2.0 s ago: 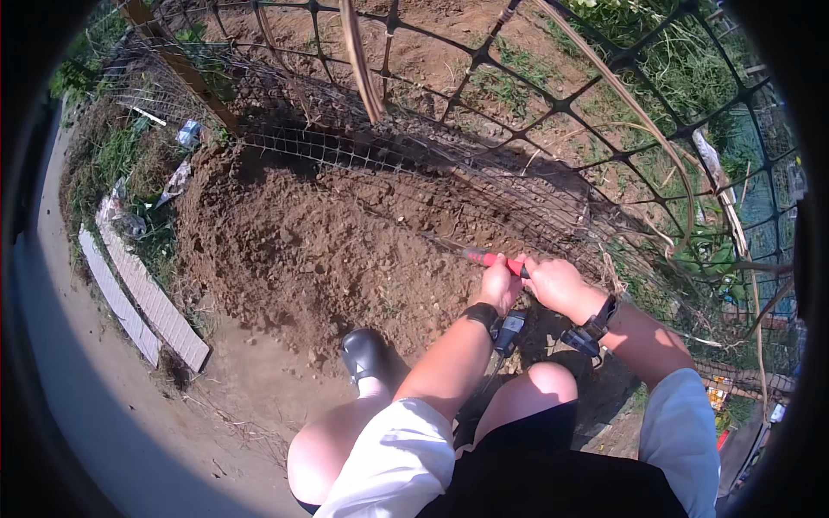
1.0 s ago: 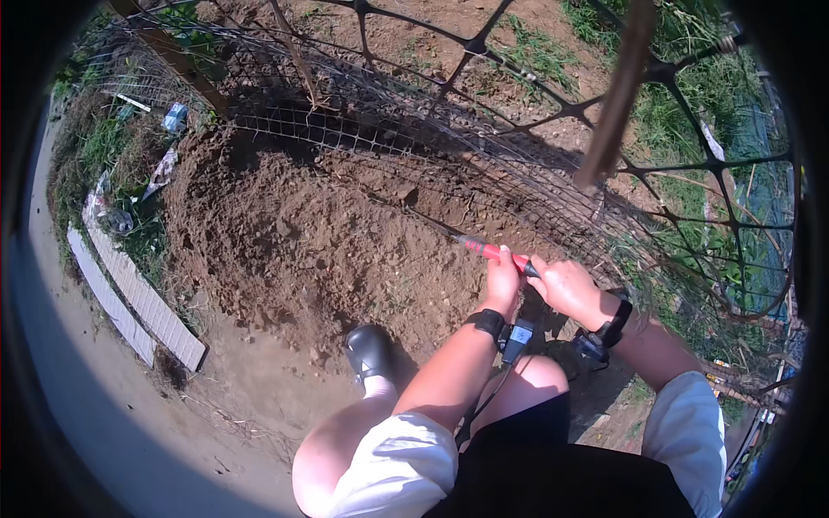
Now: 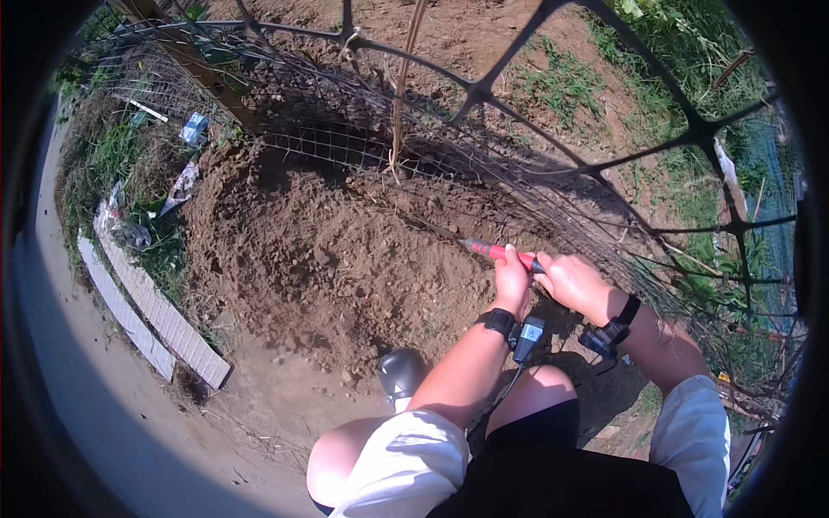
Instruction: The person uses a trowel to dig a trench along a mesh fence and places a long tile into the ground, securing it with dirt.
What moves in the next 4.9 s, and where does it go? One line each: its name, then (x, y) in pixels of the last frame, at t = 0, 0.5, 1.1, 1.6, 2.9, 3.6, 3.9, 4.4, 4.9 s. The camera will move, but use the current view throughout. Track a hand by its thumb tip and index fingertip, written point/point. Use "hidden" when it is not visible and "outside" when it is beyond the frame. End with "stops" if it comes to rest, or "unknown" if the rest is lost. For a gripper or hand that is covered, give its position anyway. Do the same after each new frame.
red-handled metal trowel: (478, 247) (458, 234) (439, 217) (410, 215) (454, 234) (489, 254) (502, 255) (478, 232) (440, 218)
left hand: (502, 240)/(521, 247) (491, 232)/(509, 244) (461, 215)/(477, 226) (433, 211)/(448, 217) (477, 233)/(491, 247) (515, 253)/(529, 259) (528, 255)/(537, 265) (498, 226)/(517, 230) (470, 221)/(486, 225)
right hand: (532, 268)/(537, 250) (515, 266)/(521, 248) (495, 248)/(502, 229) (462, 233)/(468, 220) (503, 268)/(509, 259) (541, 283)/(551, 270) (548, 288)/(556, 274) (524, 253)/(531, 254) (493, 239)/(492, 231)

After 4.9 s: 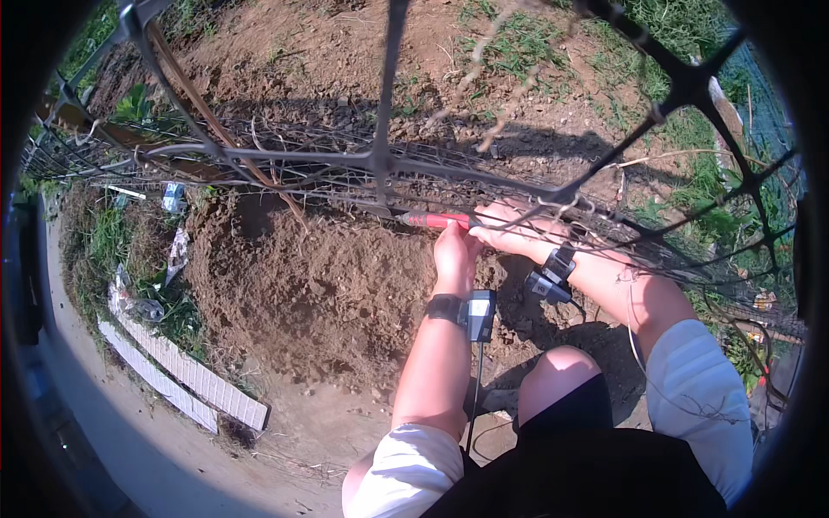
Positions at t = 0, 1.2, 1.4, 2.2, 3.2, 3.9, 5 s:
red-handled metal trowel: (422, 220) (411, 214) (415, 227) (378, 221) (431, 215) (470, 229) (521, 252)
left hand: (454, 215)/(471, 214) (447, 213)/(460, 214) (446, 216)/(458, 219) (423, 222)/(423, 214) (474, 222)/(456, 210) (506, 233)/(474, 228) (569, 244)/(546, 233)
right hand: (481, 228)/(479, 218) (464, 225)/(473, 213) (463, 236)/(471, 222) (445, 232)/(451, 214) (484, 238)/(491, 224) (519, 253)/(523, 242) (596, 282)/(592, 255)

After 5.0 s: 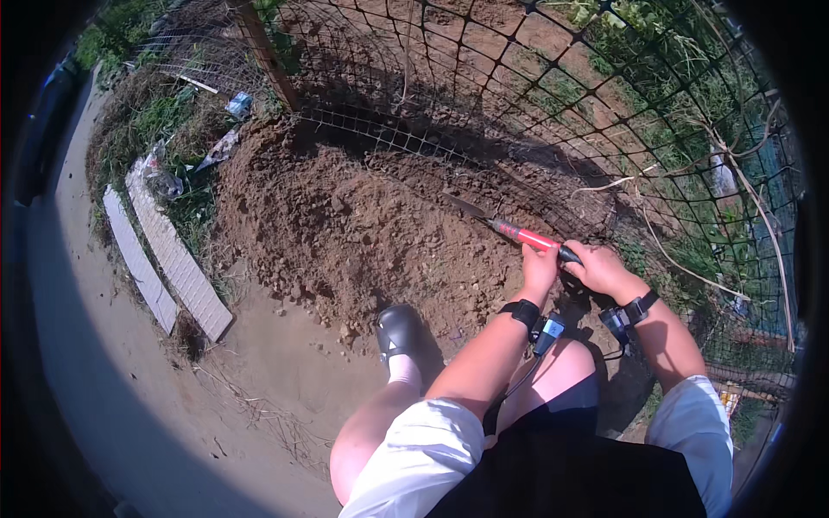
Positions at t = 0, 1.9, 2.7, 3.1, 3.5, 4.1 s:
red-handled metal trowel: (513, 233) (563, 263) (579, 272) (569, 274) (567, 263) (564, 270)
left hand: (555, 243)/(538, 233) (582, 264)/(593, 271) (611, 270)/(618, 274) (598, 274)/(603, 276) (611, 264)/(613, 265) (592, 273)/(599, 276)
right hand: (572, 263)/(572, 242) (597, 280)/(603, 277) (620, 281)/(622, 277) (613, 283)/(617, 280) (616, 271)/(619, 264) (609, 286)/(616, 272)

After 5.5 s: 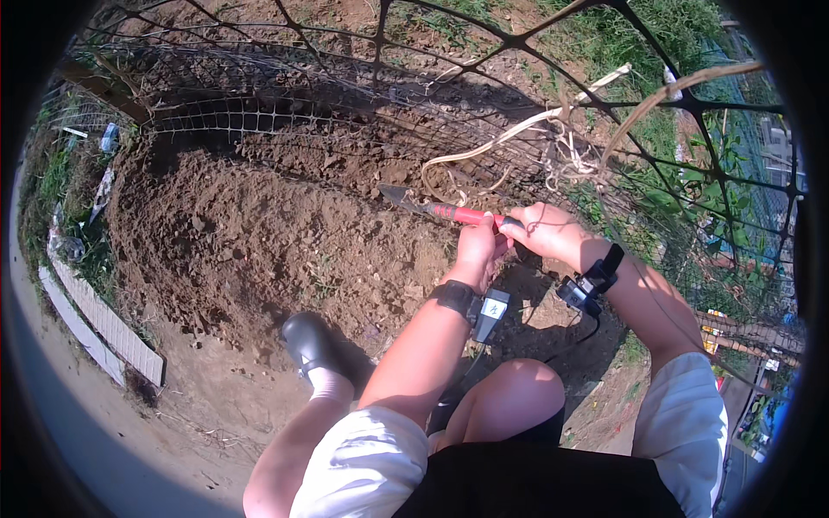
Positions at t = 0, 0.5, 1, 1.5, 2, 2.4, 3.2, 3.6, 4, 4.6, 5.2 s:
red-handled metal trowel: (448, 212) (523, 257) (492, 224) (482, 228) (473, 227) (479, 230) (463, 243) (465, 249) (484, 238) (473, 223) (489, 222)
left hand: (492, 215)/(502, 223) (558, 253)/(571, 261) (529, 217)/(541, 220) (528, 222)/(541, 228) (511, 220)/(525, 225) (521, 223)/(534, 232) (493, 246)/(506, 254) (490, 252)/(500, 261) (511, 251)/(521, 256) (491, 205)/(513, 214) (514, 228)/(529, 237)
right hand: (509, 237)/(513, 230) (568, 283)/(583, 271) (549, 234)/(565, 223) (542, 248)/(563, 236) (529, 255)/(547, 241) (535, 246)/(553, 233) (529, 290)/(525, 271) (525, 300)/(514, 259) (551, 306)/(538, 258) (537, 247)/(521, 226) (553, 282)/(540, 247)

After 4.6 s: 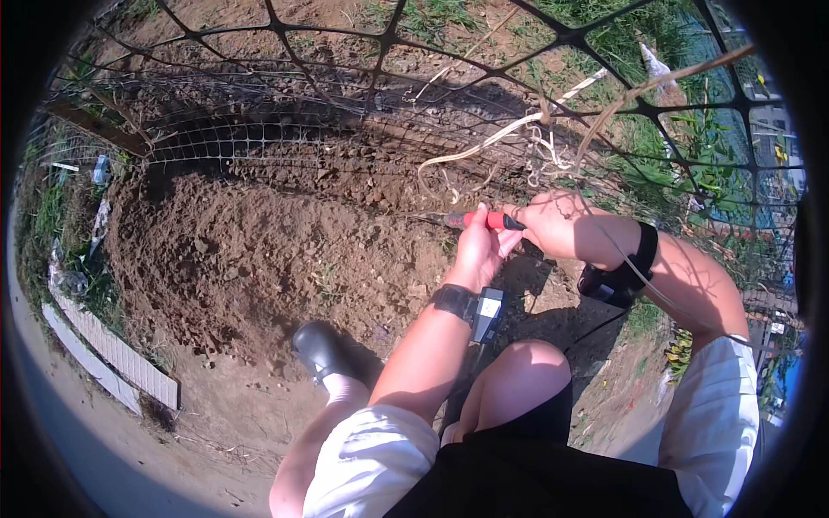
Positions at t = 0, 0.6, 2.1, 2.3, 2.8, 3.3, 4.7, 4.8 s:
red-handled metal trowel: (468, 220) (483, 217) (422, 198) (428, 200) (437, 192) (438, 206) (356, 201) (350, 197)
left hand: (483, 200)/(505, 207) (507, 221)/(523, 228) (445, 191)/(465, 195) (457, 194)/(478, 200) (469, 188)/(490, 193) (468, 203)/(479, 211) (384, 187)/(402, 196) (377, 185)/(395, 194)
right hand: (531, 237)/(514, 218) (550, 268)/(534, 236) (496, 219)/(479, 193) (509, 230)/(493, 202) (520, 221)/(502, 195) (514, 236)/(498, 211) (426, 217)/(414, 193) (419, 213)/(407, 190)

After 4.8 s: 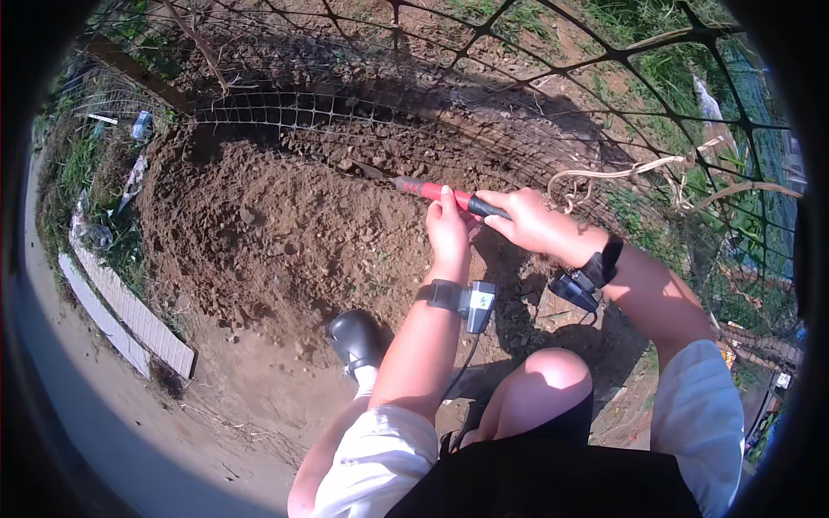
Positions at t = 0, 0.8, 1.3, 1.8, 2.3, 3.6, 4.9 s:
red-handled metal trowel: (418, 188) (364, 166) (481, 203) (448, 200) (417, 182) (309, 135) (300, 132)
left hand: (446, 180)/(462, 192) (403, 167)/(404, 171) (524, 218)/(499, 212) (491, 210)/(454, 197) (462, 184)/(431, 176) (355, 135)/(328, 140) (342, 128)/(323, 130)
right hand: (490, 216)/(479, 190) (424, 181)/(418, 181) (545, 241)/(538, 221) (523, 230)/(512, 211) (489, 210)/(482, 198) (350, 141)/(353, 132) (340, 134)/(345, 135)

